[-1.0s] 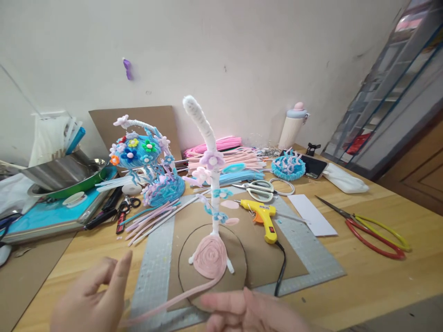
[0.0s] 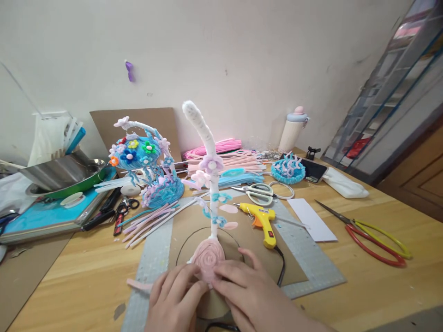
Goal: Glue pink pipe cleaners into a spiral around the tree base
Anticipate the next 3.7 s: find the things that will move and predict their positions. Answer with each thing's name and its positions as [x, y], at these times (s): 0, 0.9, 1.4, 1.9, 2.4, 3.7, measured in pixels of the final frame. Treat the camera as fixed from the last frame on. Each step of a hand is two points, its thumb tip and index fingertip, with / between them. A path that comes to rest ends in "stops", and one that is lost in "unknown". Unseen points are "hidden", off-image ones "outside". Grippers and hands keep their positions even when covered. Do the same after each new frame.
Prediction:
white pipe cleaner tree on round cardboard base: [214, 218] [212, 218] [195, 213] stops
pink pipe cleaner strand: [144, 287] [225, 280] stops
left hand: [191, 293]/[206, 288] [175, 290]/[184, 262] [189, 299]/[193, 275] [155, 263]/[176, 234] [147, 274]/[175, 240] [187, 300]/[194, 273]
right hand: [231, 295]/[210, 289] [225, 324]/[226, 251] [250, 251]/[228, 223] [254, 246]/[231, 225] [261, 248]/[237, 230] [254, 248]/[240, 237]

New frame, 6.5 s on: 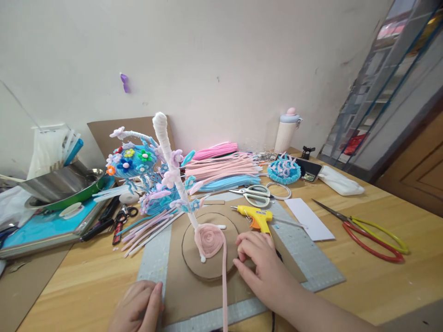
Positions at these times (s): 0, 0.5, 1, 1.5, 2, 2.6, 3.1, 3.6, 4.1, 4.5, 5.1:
white pipe cleaner tree on round cardboard base: [192, 216] [192, 216] [192, 216] [192, 217] [192, 217] [177, 226] stops
yellow hot glue gun: [258, 219] [258, 219] [259, 220] [257, 221] [270, 235] [256, 216] [283, 223] [266, 225] [249, 226] [246, 226] [244, 225]
right hand: [242, 258]/[246, 264] [242, 260]/[246, 265] [263, 227]/[271, 239] [261, 229]/[271, 237] [267, 248]/[261, 238] [247, 225]/[245, 218] [274, 233]/[269, 229] unknown

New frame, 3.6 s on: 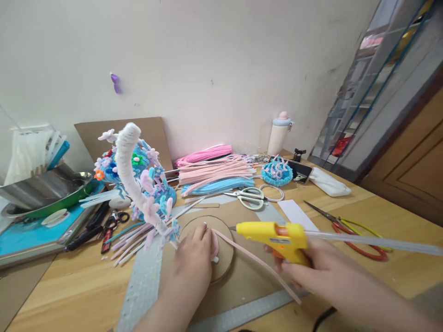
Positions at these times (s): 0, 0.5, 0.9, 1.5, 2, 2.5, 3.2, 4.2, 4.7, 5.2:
pink pipe cleaner strand: [260, 262] [260, 262] [260, 262] [260, 262] [260, 262] [260, 262] [260, 262] [260, 262] [260, 262] [262, 282]
yellow hot glue gun: [260, 230] [244, 232] [240, 232] [239, 231] [241, 233] [245, 240] [249, 252] [252, 258] [298, 227] [289, 232]
left hand: [201, 249]/[215, 237] [204, 247]/[214, 236] [203, 246]/[214, 237] [212, 254]/[217, 234] [211, 254]/[217, 235] [212, 254]/[218, 235] [205, 258]/[216, 238] unknown

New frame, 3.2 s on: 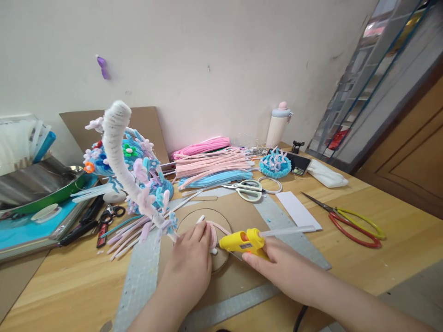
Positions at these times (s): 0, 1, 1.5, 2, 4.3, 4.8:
white pipe cleaner tree on round cardboard base: [167, 230] [169, 230] [169, 230] [169, 230] [183, 221] [183, 221]
pink pipe cleaner strand: [223, 230] [223, 230] [223, 230] [258, 270] hidden hidden
yellow hot glue gun: [247, 243] [250, 248] [297, 217] [287, 222] [268, 225] [268, 225]
right hand: [245, 252]/[236, 249] [249, 258]/[240, 251] [296, 226]/[286, 218] [289, 227]/[284, 228] [233, 271]/[209, 269] [232, 273]/[206, 273]

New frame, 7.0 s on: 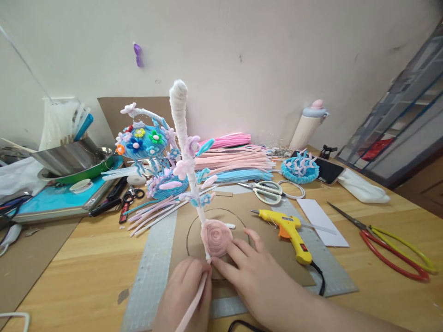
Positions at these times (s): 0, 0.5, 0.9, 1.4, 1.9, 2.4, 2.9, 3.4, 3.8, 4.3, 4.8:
pink pipe cleaner strand: [196, 299] [222, 294] [199, 232] [190, 252] [187, 276] [177, 287] [179, 288] [181, 288] [180, 288] [180, 294] [178, 270]
left hand: [208, 273]/[212, 280] [209, 275]/[218, 266] [205, 255]/[212, 255] [211, 255]/[216, 257] [214, 254]/[215, 251] [211, 255]/[211, 239] [214, 255]/[213, 238] [212, 253]/[210, 234] [212, 254]/[208, 234] [204, 257]/[209, 232] [204, 254]/[207, 233]
right hand: [234, 280]/[212, 262] [230, 283]/[212, 262] [237, 283]/[213, 259] [255, 265]/[234, 256] [248, 269]/[226, 252] [243, 271]/[223, 259] [245, 268]/[224, 257] [248, 266]/[228, 251] [246, 269]/[227, 258] [240, 268]/[224, 266] [231, 298]/[213, 292]

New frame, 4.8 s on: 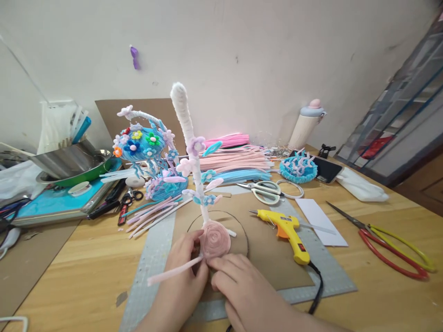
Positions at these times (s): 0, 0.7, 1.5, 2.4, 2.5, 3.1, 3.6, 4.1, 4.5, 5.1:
pink pipe cleaner strand: [176, 271] [174, 279] [196, 224] [182, 250] [178, 254] [188, 223] [192, 220] stops
left hand: [202, 255]/[205, 234] [192, 259]/[192, 263] [201, 244]/[200, 250] [201, 254]/[202, 262] [200, 253]/[202, 260] [200, 246]/[199, 244] [200, 243]/[195, 243] [199, 243]/[198, 249] [199, 244]/[199, 241] [203, 251]/[204, 251]
right hand: [228, 299]/[210, 293] [221, 296]/[208, 287] [219, 304]/[211, 291] [218, 303]/[212, 291] [217, 302]/[212, 292] [213, 303]/[213, 291] [213, 305]/[212, 290] [214, 302]/[213, 291] [214, 306]/[213, 291] [233, 290]/[223, 292]

